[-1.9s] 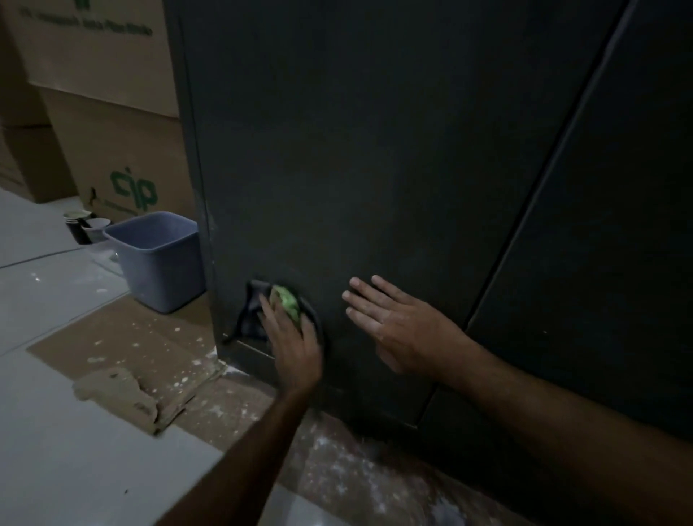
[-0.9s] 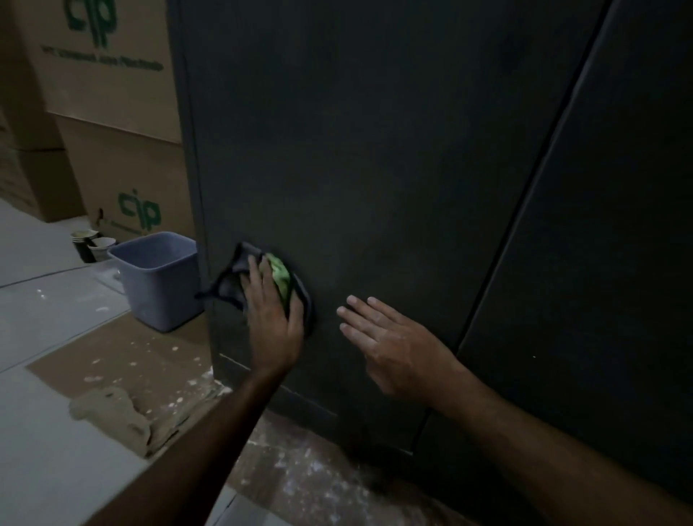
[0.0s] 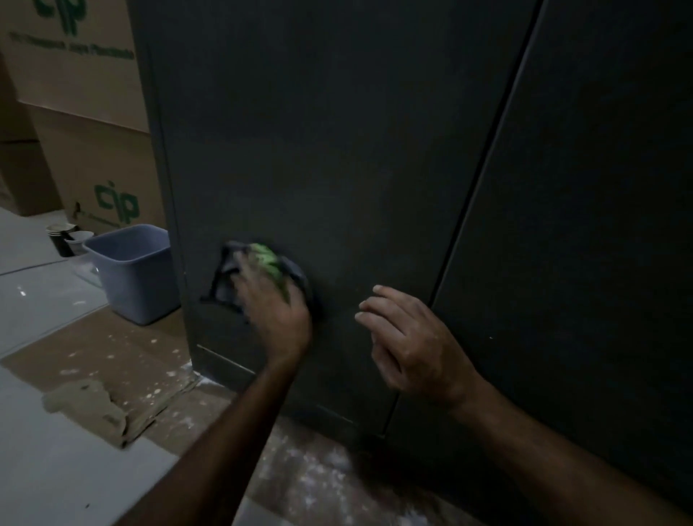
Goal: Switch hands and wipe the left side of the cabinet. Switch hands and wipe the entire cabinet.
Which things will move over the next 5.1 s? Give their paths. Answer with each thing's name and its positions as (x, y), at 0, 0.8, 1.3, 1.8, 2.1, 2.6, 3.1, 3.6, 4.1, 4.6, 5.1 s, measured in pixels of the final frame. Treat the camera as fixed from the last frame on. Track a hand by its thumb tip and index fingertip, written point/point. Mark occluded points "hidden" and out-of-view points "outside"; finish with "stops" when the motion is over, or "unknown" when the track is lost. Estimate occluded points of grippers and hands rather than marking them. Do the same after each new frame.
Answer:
green and grey rag: (262, 273) (332, 348) (353, 379) (424, 373) (568, 263) (668, 259) (646, 194) (551, 141) (518, 121) (593, 14) outside
left hand: (288, 276)/(247, 252) (295, 294)/(288, 266) (333, 280)/(332, 241) (377, 310)/(377, 266) (404, 301)/(403, 254) (439, 279)/(433, 228) (443, 205)/(439, 152) (397, 103)/(363, 40) (415, 123)/(371, 28) outside unknown
right hand: (378, 340)/(363, 313) (342, 367)/(321, 328) (368, 405)/(345, 370) (445, 384)/(426, 356) (582, 288)/(588, 227) (676, 294)/outside (643, 228)/(677, 149) (580, 154)/(562, 92) (561, 133)/(533, 75) (645, 16)/outside outside

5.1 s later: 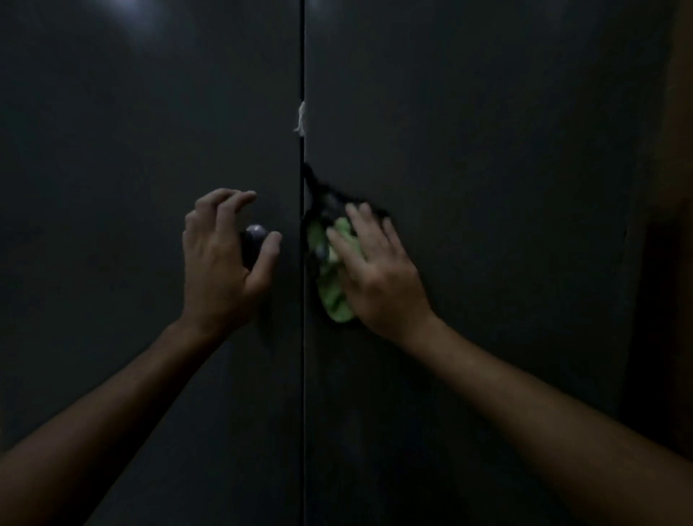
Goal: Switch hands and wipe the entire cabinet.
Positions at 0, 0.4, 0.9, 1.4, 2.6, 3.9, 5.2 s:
green and grey rag: (336, 249) (420, 135) (524, 80) outside (325, 28) outside outside
left hand: (274, 233)/(250, 197) (355, 145)/(356, 123) (404, 58)/(408, 34) outside outside outside outside
right hand: (351, 266)/(339, 231) (420, 157)/(431, 111) (508, 99)/(542, 63) (502, 21)/outside (351, 34)/(317, 20) outside outside

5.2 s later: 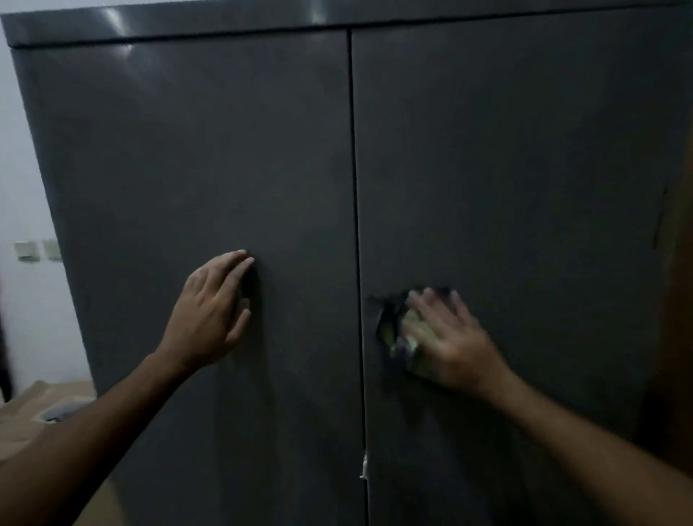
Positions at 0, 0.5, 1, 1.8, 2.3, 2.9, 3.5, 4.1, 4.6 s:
green and grey rag: (406, 331) (341, 412) (279, 416) (190, 351) (152, 465) (149, 504) (210, 171) (211, 50) (110, 40)
left hand: (250, 306)/(246, 261) (206, 319)/(213, 278) (141, 325)/(143, 279) (110, 325)/(113, 277) (88, 320)/(100, 272) (101, 328)/(108, 280) (108, 272)/(101, 234) (109, 211)/(101, 174) (76, 222)/(83, 198)
right hand: (423, 341)/(407, 314) (361, 417)/(329, 401) (302, 419)/(273, 406) (206, 352)/(192, 341) (170, 472)/(162, 460) (158, 521)/(168, 517) (219, 182)/(208, 143) (200, 67)/(221, 19) (112, 58)/(115, 10)

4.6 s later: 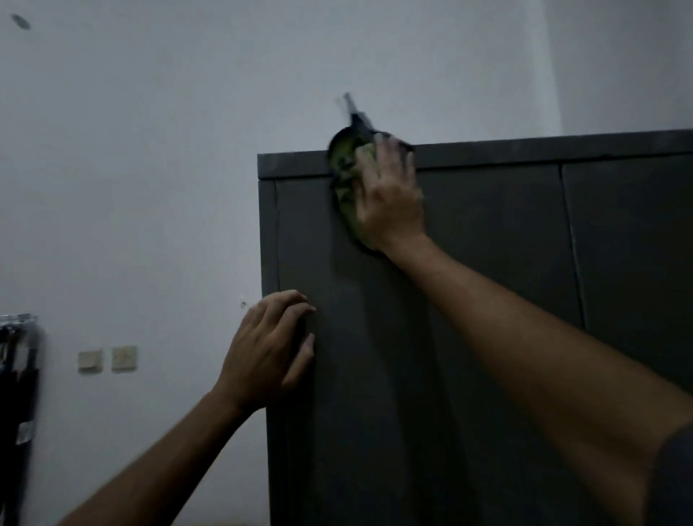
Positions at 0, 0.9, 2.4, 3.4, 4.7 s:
green and grey rag: (357, 174) (440, 174) outside outside outside
left hand: (312, 338)/(308, 312) (386, 300)/(364, 265) (434, 276)/(384, 256) (566, 281)/(532, 235) (564, 281)/(529, 238)
right hand: (359, 187)/(365, 151) (445, 183)/(441, 148) (681, 181)/outside outside outside

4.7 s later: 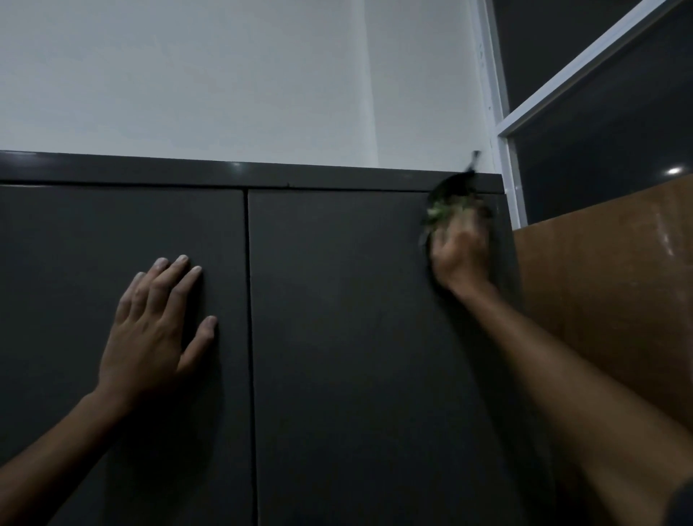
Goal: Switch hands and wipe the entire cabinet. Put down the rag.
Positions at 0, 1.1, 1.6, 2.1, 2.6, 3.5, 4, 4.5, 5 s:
green and grey rag: (453, 215) (335, 237) (133, 400) outside outside outside outside outside outside
left hand: (212, 318)/(192, 268) (97, 360)/(88, 307) outside outside outside outside outside outside outside
right hand: (443, 230)/(455, 214) (319, 262)/(335, 232) (151, 414)/(137, 387) outside outside outside outside outside outside

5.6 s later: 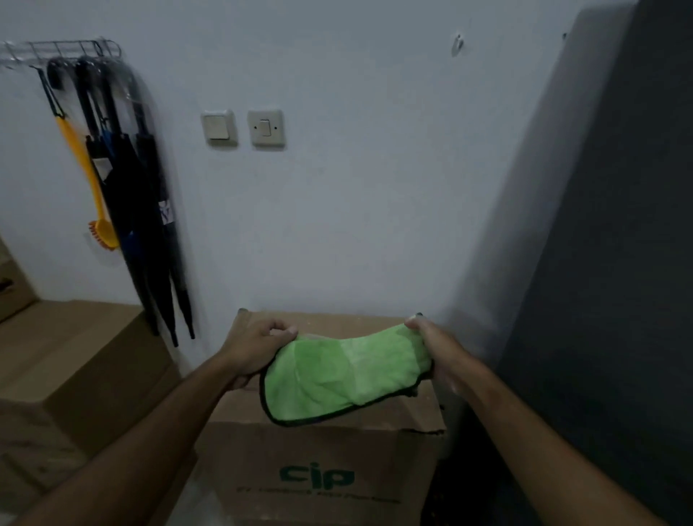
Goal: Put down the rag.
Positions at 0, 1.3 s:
green and grey rag: (344, 372) (326, 352)
left hand: (296, 329)/(294, 341) (311, 349)/(306, 353)
right hand: (405, 322)/(397, 336) (340, 362)/(347, 361)

